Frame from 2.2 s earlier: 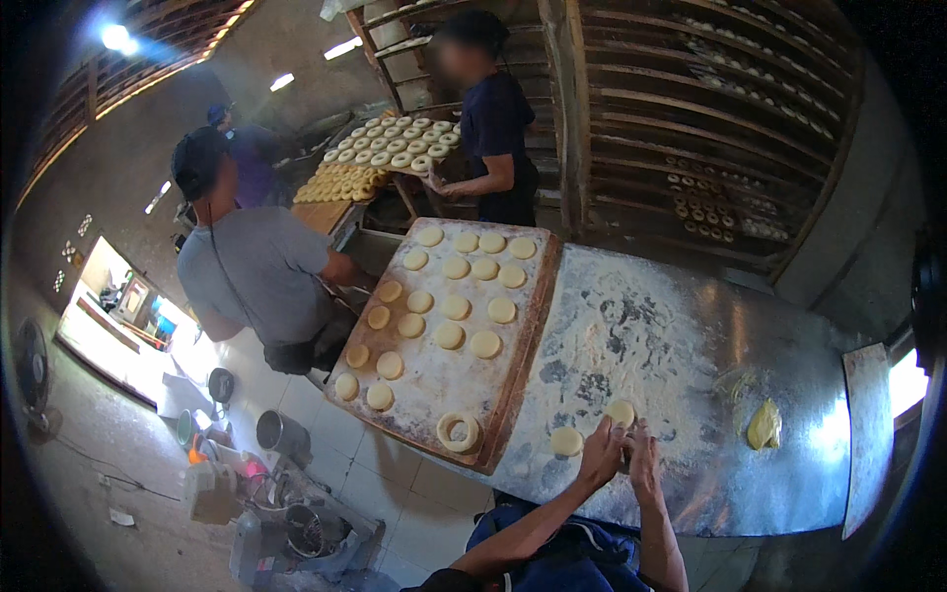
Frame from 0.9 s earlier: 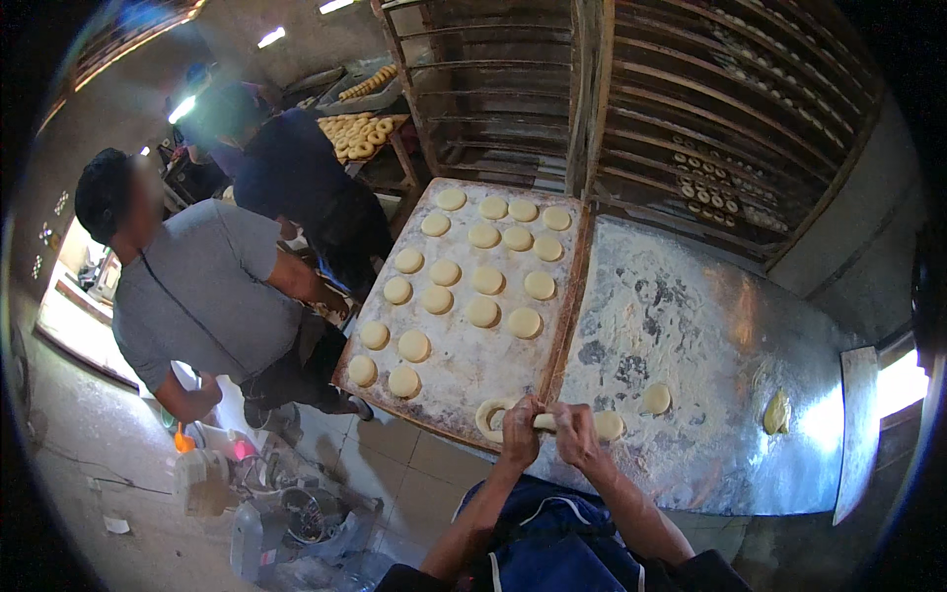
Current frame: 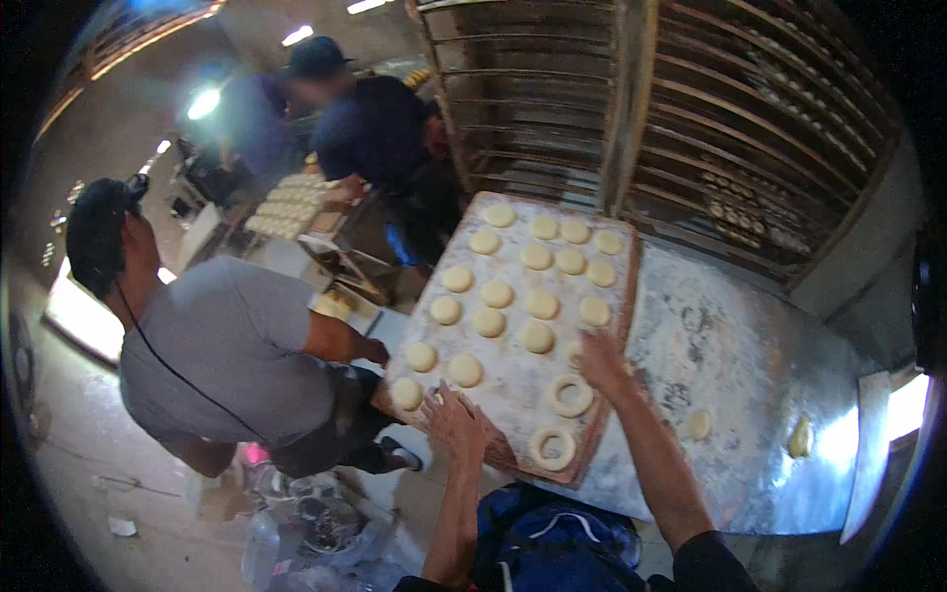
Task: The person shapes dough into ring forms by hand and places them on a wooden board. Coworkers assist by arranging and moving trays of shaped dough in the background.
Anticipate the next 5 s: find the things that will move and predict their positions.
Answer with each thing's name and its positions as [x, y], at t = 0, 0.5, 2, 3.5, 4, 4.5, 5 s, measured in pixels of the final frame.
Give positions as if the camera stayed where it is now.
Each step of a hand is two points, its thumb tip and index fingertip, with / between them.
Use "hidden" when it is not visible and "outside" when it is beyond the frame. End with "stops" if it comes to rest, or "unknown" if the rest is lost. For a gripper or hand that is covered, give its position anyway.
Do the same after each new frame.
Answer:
pale dough piece: [579, 352] [716, 441] [705, 471] [569, 451] [502, 425] [496, 431] [491, 430]
pale dough piece: [442, 403] [590, 438] [662, 392] stops
left hand: [473, 396]/[454, 386] [597, 439]/[587, 416] [691, 448]/[685, 447] [546, 427]/[552, 441] [464, 410]/[477, 420] [489, 417]/[476, 411] [661, 457]/[657, 442]
right hand: [578, 357]/[578, 335] [706, 444]/[714, 432] [726, 443]/[700, 464] [581, 436]/[575, 452] [509, 444]/[517, 418] [659, 447]/[670, 425] [668, 455]/[685, 439]

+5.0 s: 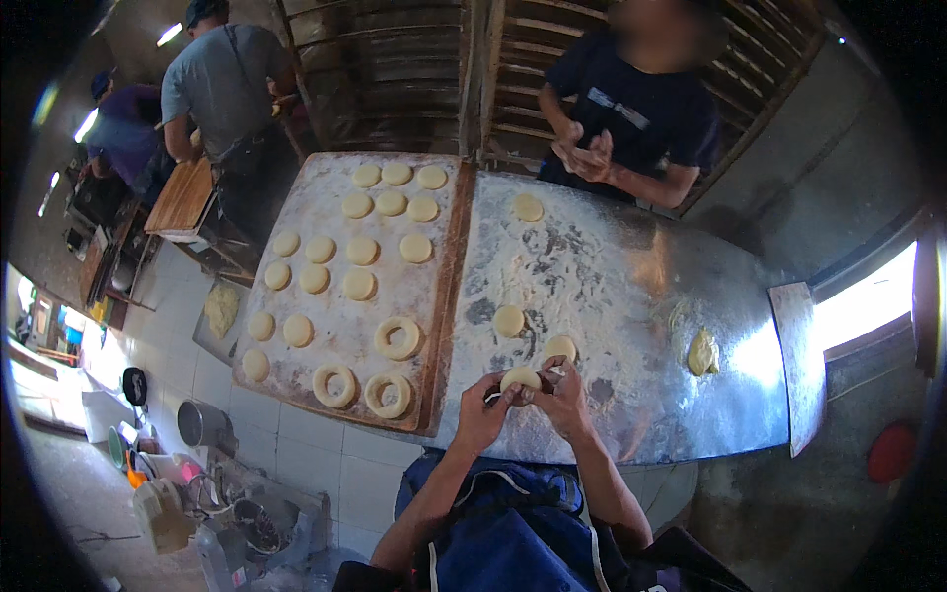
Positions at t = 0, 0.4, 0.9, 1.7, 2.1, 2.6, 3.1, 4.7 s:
pale dough piece: [521, 382] [541, 394] [544, 393] [488, 395] [455, 392] [439, 392] [374, 381] [346, 337]
pale dough piece: [254, 364] [254, 364] [254, 364] [254, 364] [254, 364] [254, 364] [254, 364] [494, 367]
pale dough piece: [297, 330] [297, 330] [297, 330] [297, 330] [297, 330] [297, 330] [297, 330] [545, 385]
left hand: [515, 390]/[510, 375] [534, 391]/[522, 368] [521, 377]/[517, 374] [454, 369]/[473, 389] [421, 367]/[440, 383] [417, 371]/[434, 383] [333, 354]/[351, 367] [492, 375]/[486, 345]
right hand: [526, 388]/[544, 368] [549, 408]/[554, 367] [562, 365]/[538, 386] [503, 382]/[493, 385] [469, 369]/[462, 397] [438, 373]/[445, 389] [365, 370]/[371, 362] [538, 392]/[541, 378]

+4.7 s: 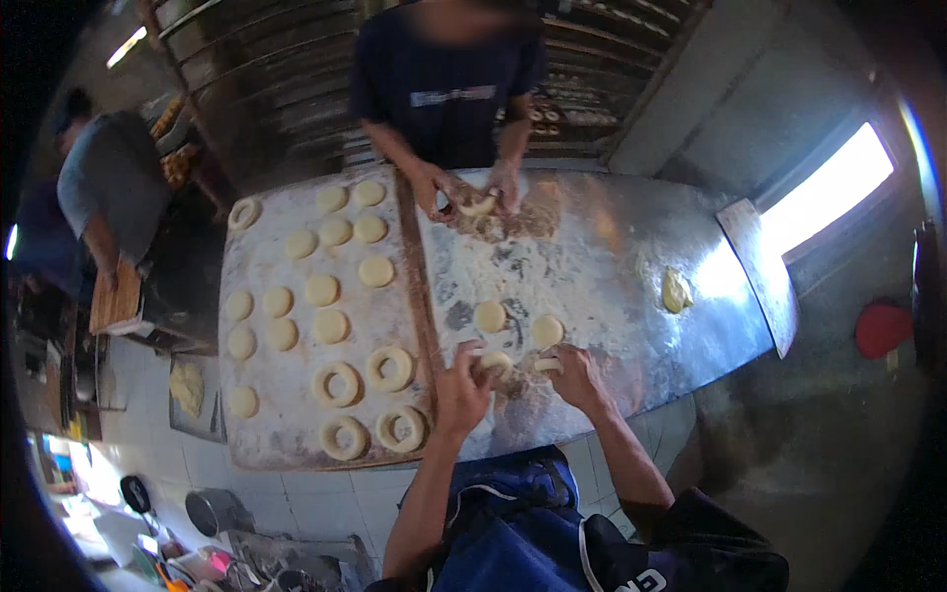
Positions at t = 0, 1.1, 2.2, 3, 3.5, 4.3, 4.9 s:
pale dough piece: [494, 364] [506, 358] [506, 358] [506, 358] [506, 358] [510, 363] [538, 359]
pale dough piece: [546, 364] [578, 354] [517, 373] [413, 411] [316, 455] [292, 446] [292, 446]
left hand: [494, 372]/[479, 345] [576, 356]/[567, 343] [474, 357]/[492, 368] [376, 397]/[394, 399] [277, 448]/[302, 450] [320, 411]/[305, 405] [541, 369]/[530, 353]
right hand: [540, 372]/[538, 359] [583, 368]/[579, 338] [534, 343]/[511, 358] [407, 398]/[436, 411] [298, 454]/[309, 452] [519, 362]/[518, 344] [542, 367]/[553, 332]

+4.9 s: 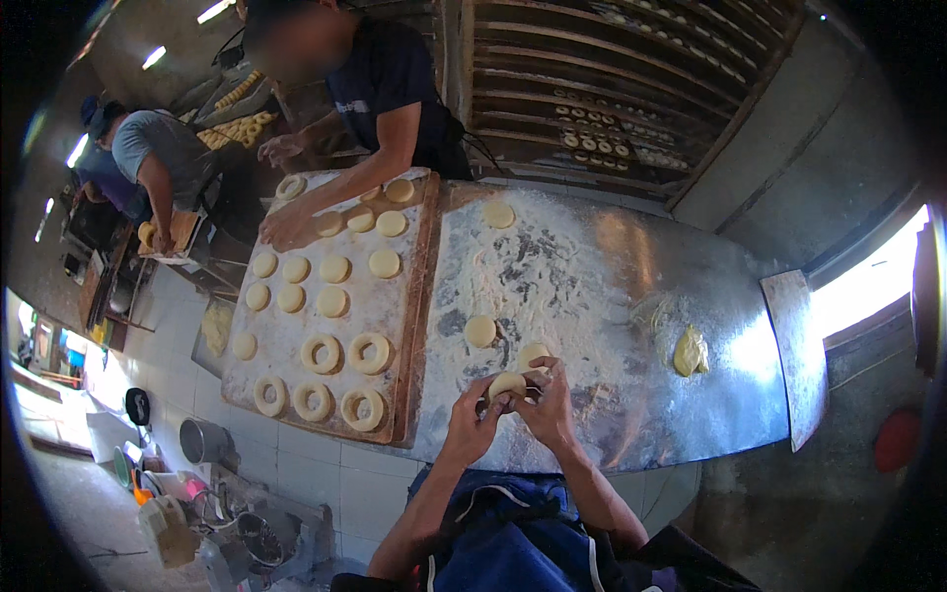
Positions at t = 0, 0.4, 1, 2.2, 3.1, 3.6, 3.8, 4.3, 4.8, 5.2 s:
pale dough piece: [507, 386] [525, 396] [500, 392] [383, 402] [312, 379] [276, 345] stops
pale dough piece: [244, 345] [244, 345] [244, 345] [244, 345] [244, 345] [244, 345] [245, 344] [244, 348] [492, 384] [492, 384]
pale dough piece: [331, 302] [331, 302] [331, 302] [331, 302] [331, 302] [331, 302] [335, 301] [349, 321] [531, 388] [538, 390]
left hand: [505, 396]/[501, 378] [519, 402]/[505, 379] [473, 369]/[482, 383] [352, 373]/[372, 388] [288, 358]/[306, 368] [269, 338]/[264, 342] [278, 341]/[267, 338] [249, 346]/[239, 340] [498, 390]/[488, 367] [533, 395]/[530, 391]
right hand: [510, 396]/[531, 365] [537, 397]/[520, 375] [520, 360]/[498, 386] [397, 385]/[409, 402] [323, 362]/[329, 367] [309, 334]/[317, 296] [340, 301]/[346, 275] [352, 330]/[356, 309] [537, 394]/[552, 389] [540, 403]/[551, 387]

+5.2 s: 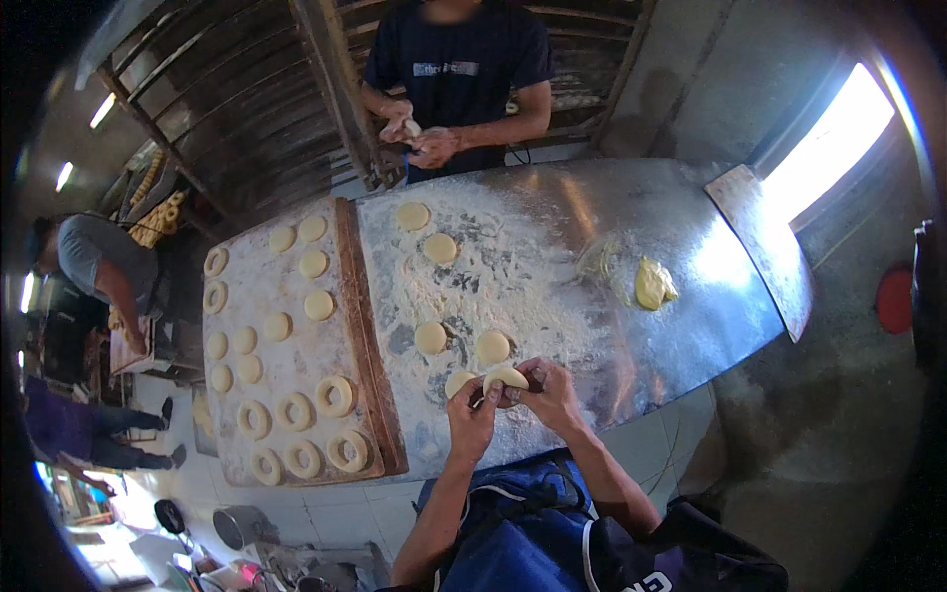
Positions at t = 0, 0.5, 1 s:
left hand: [501, 385]/[497, 380] [501, 390]/[488, 371] [484, 367]/[486, 362]

